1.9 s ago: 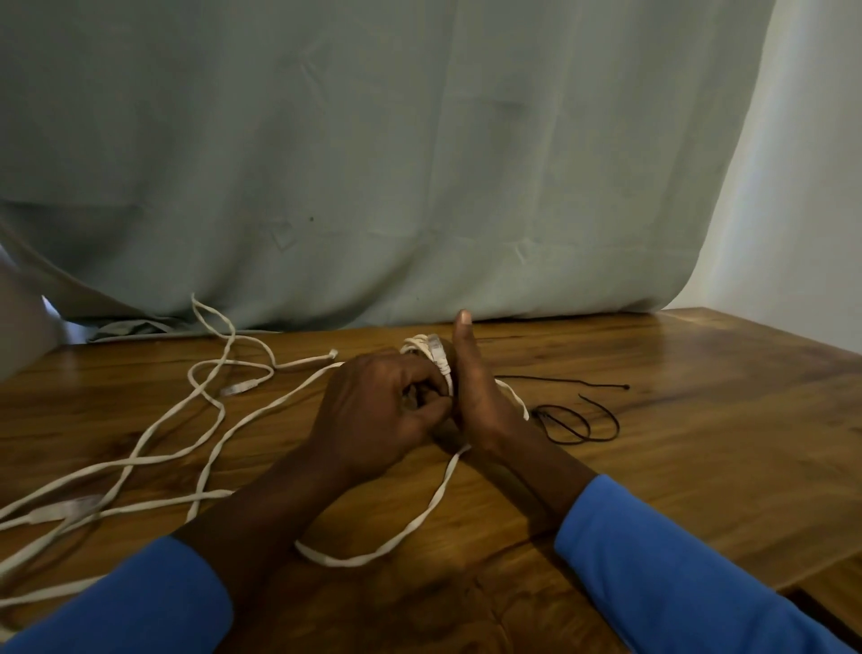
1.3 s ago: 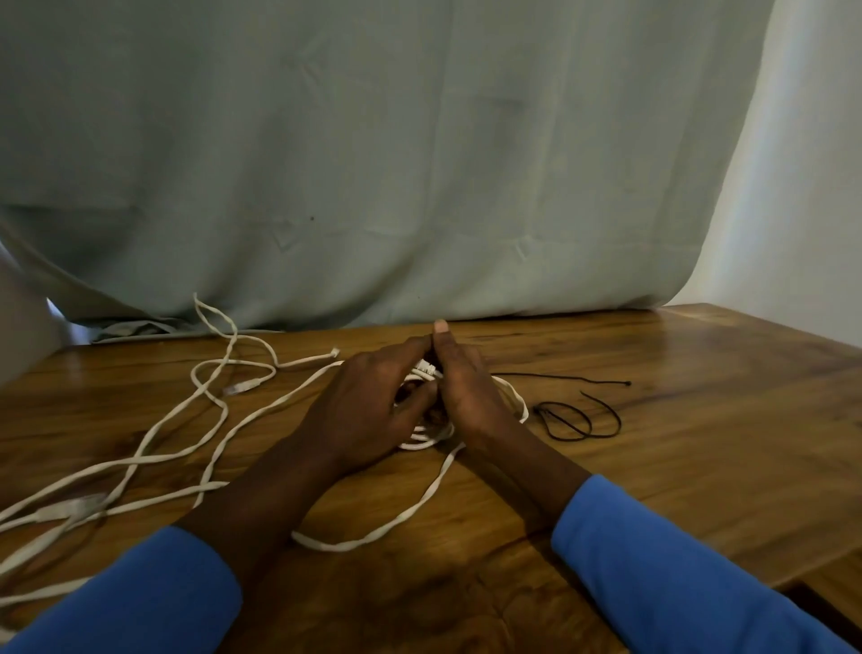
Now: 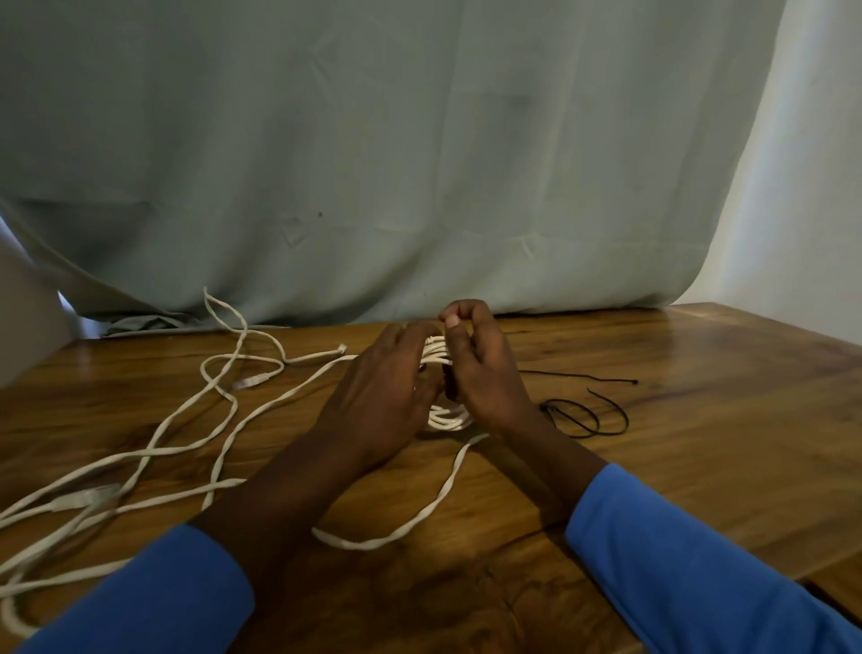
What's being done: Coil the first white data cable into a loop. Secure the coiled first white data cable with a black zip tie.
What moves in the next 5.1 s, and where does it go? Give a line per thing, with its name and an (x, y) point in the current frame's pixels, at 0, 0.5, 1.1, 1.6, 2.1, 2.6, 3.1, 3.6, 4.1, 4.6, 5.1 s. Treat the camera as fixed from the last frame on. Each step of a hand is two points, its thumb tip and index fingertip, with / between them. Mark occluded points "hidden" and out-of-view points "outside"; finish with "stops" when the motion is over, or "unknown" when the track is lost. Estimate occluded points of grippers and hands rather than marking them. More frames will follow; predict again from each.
coiled white data cable: (439, 384) (442, 386) (444, 394) (450, 390) (578, 442) (594, 428) (612, 431) (438, 398) (432, 364) (387, 393) (375, 400)
black zip tie: (571, 375) (571, 375) (571, 375) (571, 375) (571, 375) (611, 384) (541, 320) (418, 343) (291, 397) (432, 346) (282, 405)
left hand: (441, 364)/(444, 326) (444, 361)/(445, 349) (451, 367)/(440, 383) (448, 349)/(438, 367) (583, 356)/(580, 351) (620, 385)/(614, 377) (593, 288)/(601, 288) (414, 345)/(423, 340) (426, 366)/(409, 337) (427, 349)/(383, 301) (407, 342)/(394, 347)
right hand: (450, 317)/(443, 321) (453, 316)/(444, 338) (455, 323)/(452, 374) (475, 319)/(455, 390) (627, 371)/(603, 440) (666, 367)/(608, 403) (659, 360)/(626, 384) (478, 334)/(454, 361) (443, 323)/(408, 341) (415, 362)/(378, 369) (407, 329)/(367, 362)

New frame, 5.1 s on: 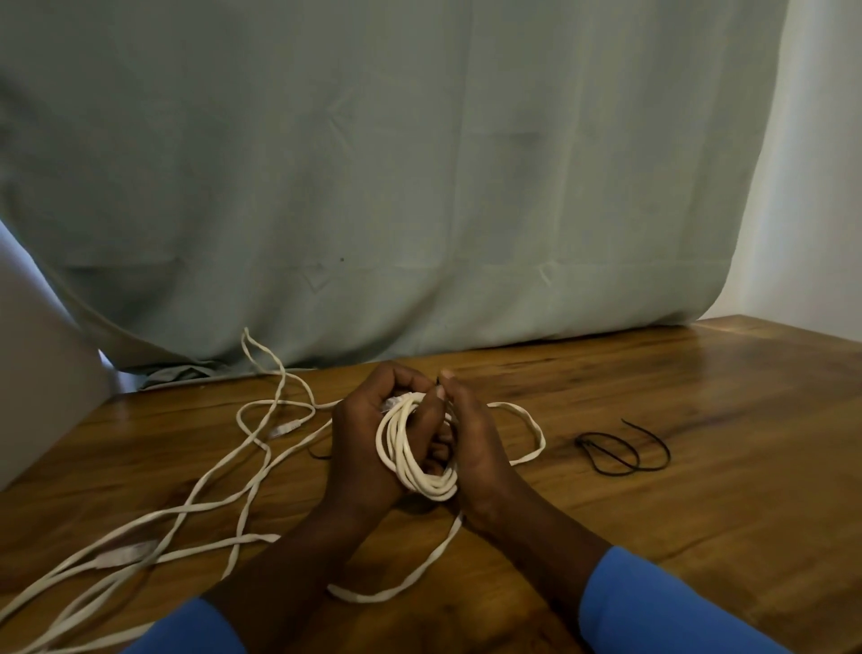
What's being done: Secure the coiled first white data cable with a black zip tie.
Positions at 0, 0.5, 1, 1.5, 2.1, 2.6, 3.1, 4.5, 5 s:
coiled white data cable: (411, 448) (421, 444) (472, 418) (415, 499) (407, 505) (400, 495) (397, 505) (391, 518) (392, 514)
black zip tie: (318, 456) (429, 381) (412, 417) (372, 392) (392, 403) (418, 417) (415, 423) (410, 437) (414, 431)
left hand: (440, 388)/(427, 393) (454, 401)/(425, 391) (385, 397)/(388, 402) (340, 342)/(345, 325) (359, 348)/(355, 326) (397, 418)/(410, 404) (400, 435)/(403, 394) (402, 442)/(401, 407) (395, 439)/(405, 408)
right hand: (438, 373)/(400, 409) (431, 386)/(422, 407) (473, 361)/(463, 390) (405, 430)/(408, 475) (405, 431)/(391, 475) (416, 408)/(408, 463) (416, 413)/(417, 476) (409, 423)/(405, 482) (412, 420)/(413, 478)

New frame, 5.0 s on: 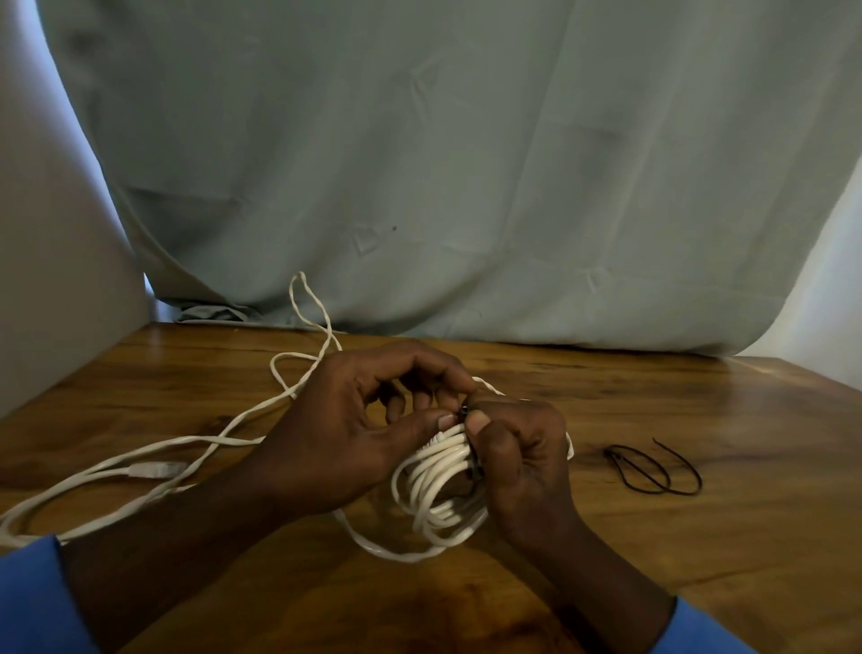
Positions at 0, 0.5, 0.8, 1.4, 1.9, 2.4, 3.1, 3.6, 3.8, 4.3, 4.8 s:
coiled white data cable: (438, 485) (443, 484) (439, 488) (432, 497) (428, 513) (416, 521) (421, 504) (398, 525) (394, 492) (401, 493) (394, 497)
black zip tie: (463, 409) (469, 407) (465, 410) (451, 470) (383, 375) (358, 383) (349, 371) (330, 381) (326, 373) stops
left hand: (449, 412)/(467, 382) (456, 409)/(456, 394) (455, 415)/(465, 382) (441, 410)/(452, 403) (317, 281)/(330, 285) (283, 279)/(297, 282) (265, 301)/(280, 302) (258, 290)/(261, 285) (247, 300)/(253, 294) (251, 281)/(261, 278) (261, 291)/(273, 291)
right hand: (471, 397)/(462, 454) (477, 395)/(466, 451) (471, 400)/(462, 456) (445, 410)/(429, 460) (430, 430)/(421, 480) (412, 435)/(382, 434) (412, 425)/(398, 441) (384, 444)/(403, 468) (388, 423)/(384, 449) (390, 432)/(377, 417) (376, 442)/(377, 435)

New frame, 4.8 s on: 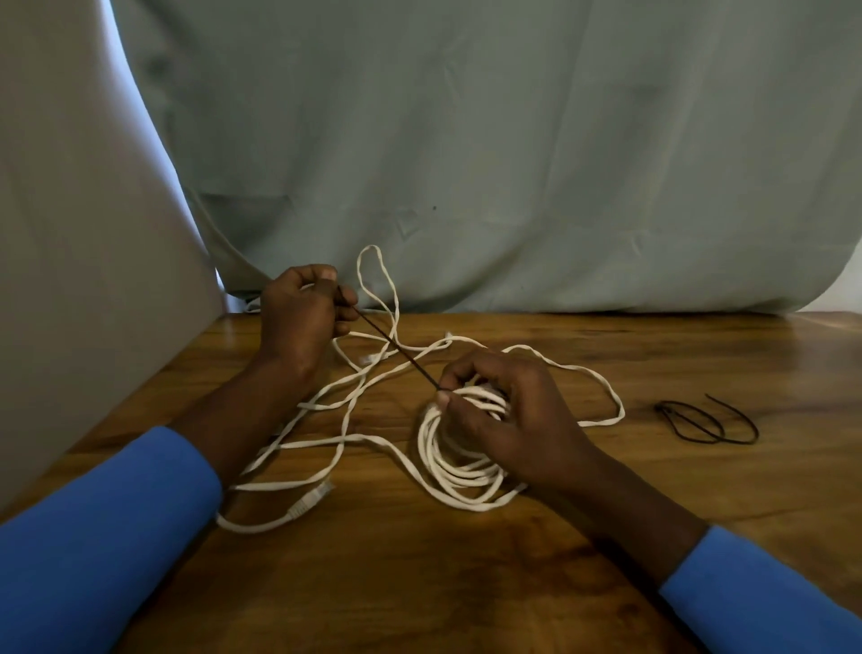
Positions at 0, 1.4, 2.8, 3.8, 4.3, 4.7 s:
coiled white data cable: (461, 442) (481, 384) (471, 408) (475, 438) (478, 430) (457, 403)
black zip tie: (392, 341) (596, 273) (537, 313) (550, 285) (508, 301) (463, 298)
left hand: (326, 273)/(337, 273) (482, 372)/(476, 350) (483, 365)/(487, 350) (499, 373)/(494, 387) (482, 365)/(487, 381) (452, 341)/(458, 349)
right hand: (441, 397)/(442, 391) (511, 333)/(507, 347) (486, 346)/(494, 348) (510, 332)/(517, 354) (506, 328)/(516, 320) (457, 368)/(468, 351)

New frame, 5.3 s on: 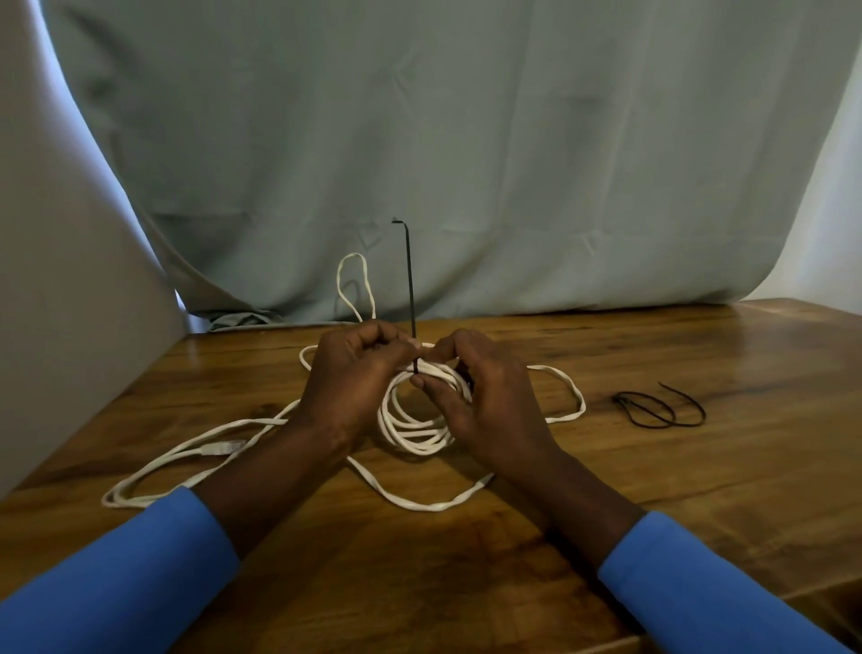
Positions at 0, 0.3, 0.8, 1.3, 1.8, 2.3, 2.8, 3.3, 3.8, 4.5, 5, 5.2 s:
coiled white data cable: (419, 409) (413, 415) (406, 429) (401, 425) (442, 381) (447, 385) (441, 412) (450, 415) (430, 431) (428, 408) (437, 387) (457, 372)
black zip tie: (411, 290) (381, 294) (417, 365) (409, 365) (439, 350) (441, 354) (426, 378) (436, 380) (415, 394) (426, 361) (443, 347) (466, 338)
left hand: (414, 345)/(421, 350) (406, 344)/(408, 352) (419, 387)/(428, 401) (416, 381)/(422, 399) (443, 373)/(420, 376) (442, 367)/(424, 377) (408, 404)/(411, 407) (414, 366)/(441, 354) (410, 373)/(413, 367) (411, 391)/(427, 378) (420, 389)/(430, 380) (392, 333)/(391, 341)
right hand: (420, 372)/(433, 365) (422, 381)/(415, 355) (425, 399)/(411, 370) (409, 391)/(403, 376) (441, 362)/(443, 350) (437, 366)/(446, 351) (431, 381)/(431, 371) (445, 385)/(448, 380) (414, 410)/(420, 391) (420, 372)/(415, 350) (435, 356)/(439, 339) (458, 344)/(464, 330)

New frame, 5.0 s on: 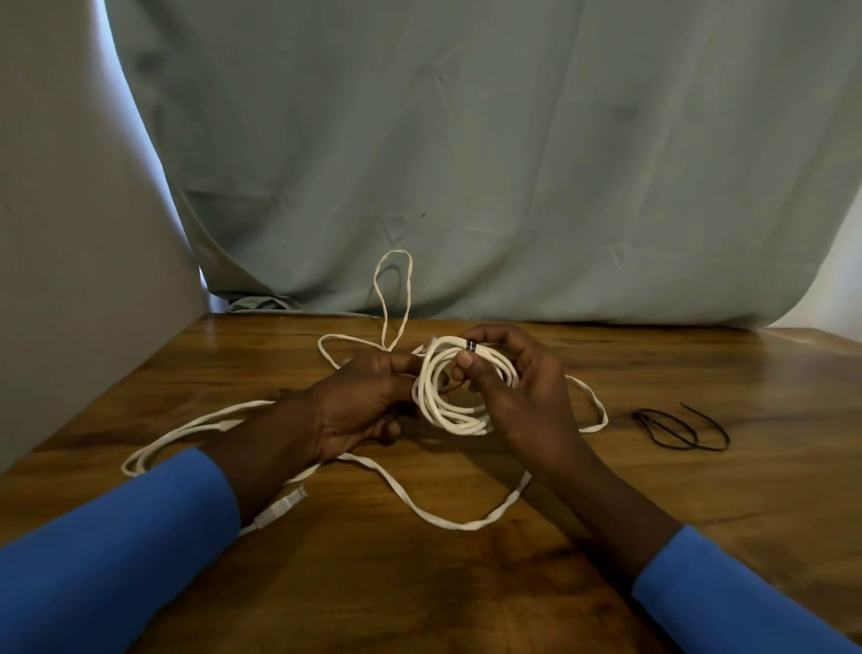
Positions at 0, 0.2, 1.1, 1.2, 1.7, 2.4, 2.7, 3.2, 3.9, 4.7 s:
coiled white data cable: (461, 387) (482, 373) (473, 393) (469, 392) (458, 412) (425, 432) (423, 439) (425, 438) (469, 406) (470, 420)
black zip tie: (470, 347) (493, 340) (469, 351) (465, 350) (452, 376) (414, 397) (413, 399) (419, 394) (467, 371) (471, 389)
left hand: (443, 388)/(453, 379) (420, 328)/(418, 336) (452, 374)/(438, 391) (445, 375)/(429, 392) (449, 377)/(452, 376) (424, 359)/(428, 363) (425, 382)/(429, 387) (430, 383)/(433, 398) (451, 400)/(462, 382) (460, 395)/(476, 385)
right hand: (461, 355)/(467, 339) (485, 345)/(493, 332) (470, 351)/(467, 337) (467, 353)/(460, 343) (458, 370)/(468, 372) (438, 407)/(420, 370) (432, 409)/(419, 378) (432, 399)/(418, 374) (463, 377)/(467, 362) (457, 386)/(454, 378)

